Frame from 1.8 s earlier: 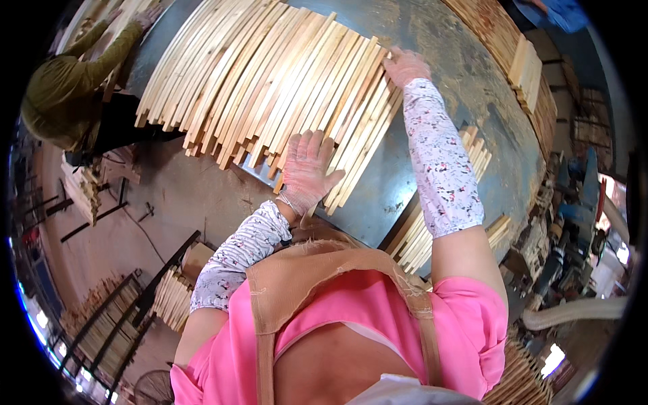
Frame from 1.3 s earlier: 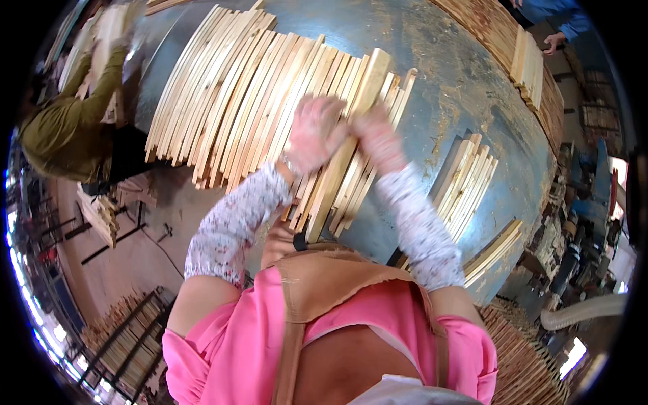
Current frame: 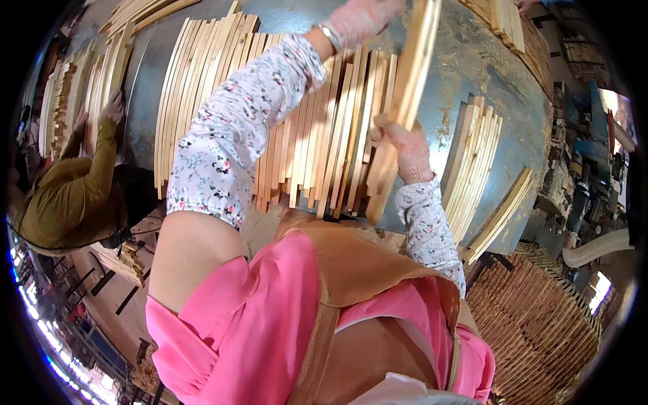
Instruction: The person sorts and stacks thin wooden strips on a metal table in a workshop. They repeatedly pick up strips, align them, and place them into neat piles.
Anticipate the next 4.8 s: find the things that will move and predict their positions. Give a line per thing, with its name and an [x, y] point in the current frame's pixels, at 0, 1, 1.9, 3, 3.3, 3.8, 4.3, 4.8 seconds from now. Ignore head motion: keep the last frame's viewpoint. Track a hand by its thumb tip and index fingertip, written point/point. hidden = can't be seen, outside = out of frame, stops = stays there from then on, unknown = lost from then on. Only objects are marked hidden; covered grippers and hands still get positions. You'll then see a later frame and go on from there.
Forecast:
small bunch of wooden strips: [403, 106] [418, 106] [343, 83] [539, 186] [517, 191] [510, 202] [510, 203] [512, 209]
left hand: [401, 15]/[395, 12] [419, 53]/[402, 40] outside [513, 192]/[511, 153] [503, 196]/[498, 177] [494, 210]/[488, 193] [496, 208]/[488, 190] [500, 221]/[494, 199]
right hand: [380, 123]/[381, 117] [390, 155]/[385, 145] [331, 132]/[325, 124] [512, 198]/[529, 197] [493, 205]/[507, 206] [488, 206]/[499, 204] [499, 217]/[502, 211] [503, 212]/[510, 211]

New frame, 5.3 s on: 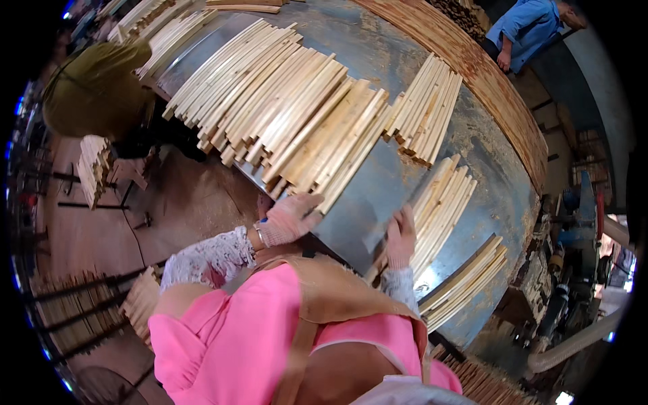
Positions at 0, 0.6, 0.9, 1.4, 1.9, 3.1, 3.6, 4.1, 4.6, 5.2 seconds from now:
knotty wooden strips: hidden hidden hidden hidden hidden [304, 106] [303, 115] [310, 116] [330, 124] [381, 131]
left hand: [319, 217]/[317, 200] [244, 108]/[237, 93] [251, 112]/[244, 98] [255, 78]/[258, 71] [302, 54]/[306, 50] [316, 19]/[314, 11] [338, 65]/[334, 64] [299, 54]/[303, 49] unknown
right hand: [392, 219]/[407, 207] [340, 138]/[356, 140] [337, 140]/[362, 140] [340, 144]/[360, 145] [321, 123]/[346, 119] [302, 110]/[300, 108] [297, 109]/[332, 112] [304, 109]/[328, 112] [334, 110]/[342, 114] [379, 121]/[384, 131]

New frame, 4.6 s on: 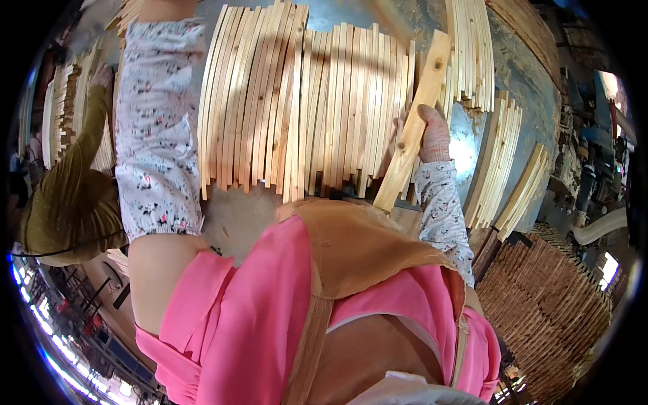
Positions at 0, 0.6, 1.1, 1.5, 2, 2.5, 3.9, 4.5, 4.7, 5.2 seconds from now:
knotty wooden strips: [416, 119] [467, 116] [515, 179] [511, 187] hidden hidden hidden hidden hidden hidden
small bunch of wooden strips: hidden hidden hidden [290, 108] [290, 108] [290, 108] [296, 104] [299, 117] [299, 118] [340, 118]
right hand: [421, 108]/[418, 99] [469, 113]/[464, 109] [516, 177]/[521, 183] [513, 182]/[525, 180] [443, 115]/[449, 101] [413, 103]/[430, 95] [433, 139]/[431, 128] [434, 137]/[431, 125] [434, 136]/[431, 124] [403, 136]/[406, 110]

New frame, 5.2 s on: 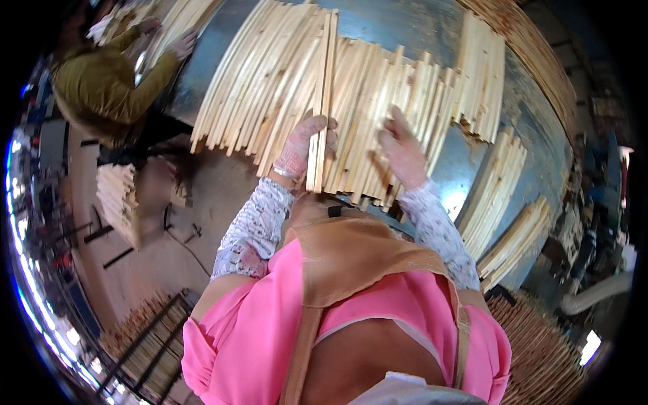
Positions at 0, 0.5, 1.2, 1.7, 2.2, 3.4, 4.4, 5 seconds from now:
small bunch of wooden strips: [323, 99] [380, 93] [527, 223] [511, 235] [519, 231] hidden hidden hidden
reddish wooden strip: hidden hidden hidden hidden hidden hidden [356, 120] [330, 100]
left hand: [320, 120]/[332, 126] [372, 136]/[377, 113] [516, 245]/[515, 215] [505, 248]/[496, 230] [451, 195]/[448, 167] [342, 129]/[324, 118] [300, 138]/[282, 119] [276, 120]/[259, 101]
right hand: [382, 130]/[395, 113] [460, 172]/[454, 159] [526, 248]/[531, 247] [512, 247]/[508, 251] [488, 184]/[485, 171] [460, 150]/[458, 142] [374, 55]/[382, 43] [348, 21]/[354, 14]

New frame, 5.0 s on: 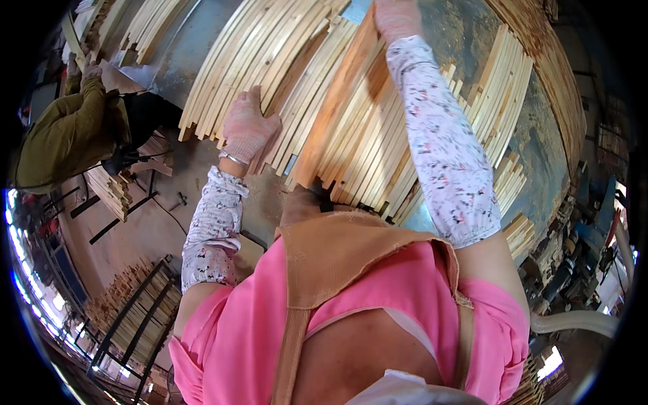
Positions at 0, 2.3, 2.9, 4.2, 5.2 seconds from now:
left hand: [273, 114]/[256, 89] [425, 83]/[421, 68] [245, 24]/[242, 19] [237, 140]/[224, 137] [245, 135]/[212, 114]
right hand: [373, 11]/[380, 4] [430, 147]/[437, 140] [430, 145]/[436, 137] [307, 108]/[313, 90] [225, 66]/[249, 44]

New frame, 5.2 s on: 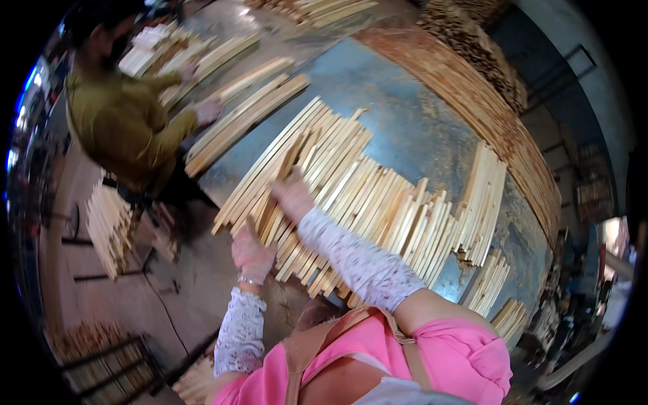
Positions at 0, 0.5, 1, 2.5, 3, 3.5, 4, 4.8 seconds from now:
thin brown-edged wooden strip: [283, 180] [410, 48] [425, 79] [425, 79] [425, 79] [425, 79] [425, 79] hidden
few pale wooden strips: [275, 187] [287, 181] [498, 240] hidden hidden hidden hidden hidden
wide bundle of wooden strips: hidden hidden hidden [423, 260] [404, 258] [515, 315] [468, 331] [471, 319]
left hand: [274, 243]/[248, 216] [265, 238]/[243, 212] [434, 277]/[444, 252] [395, 282]/[384, 259] [390, 255]/[377, 232] [492, 303]/[492, 283] [458, 331]/[460, 310] [450, 342]/[448, 314]
right hand: [275, 178]/[292, 163] [424, 60]/[432, 60] [460, 272]/[474, 258] [442, 286]/[445, 271] [417, 255]/[429, 251] [499, 318]/[515, 313] [461, 347]/[470, 336] [471, 329]/[476, 325]

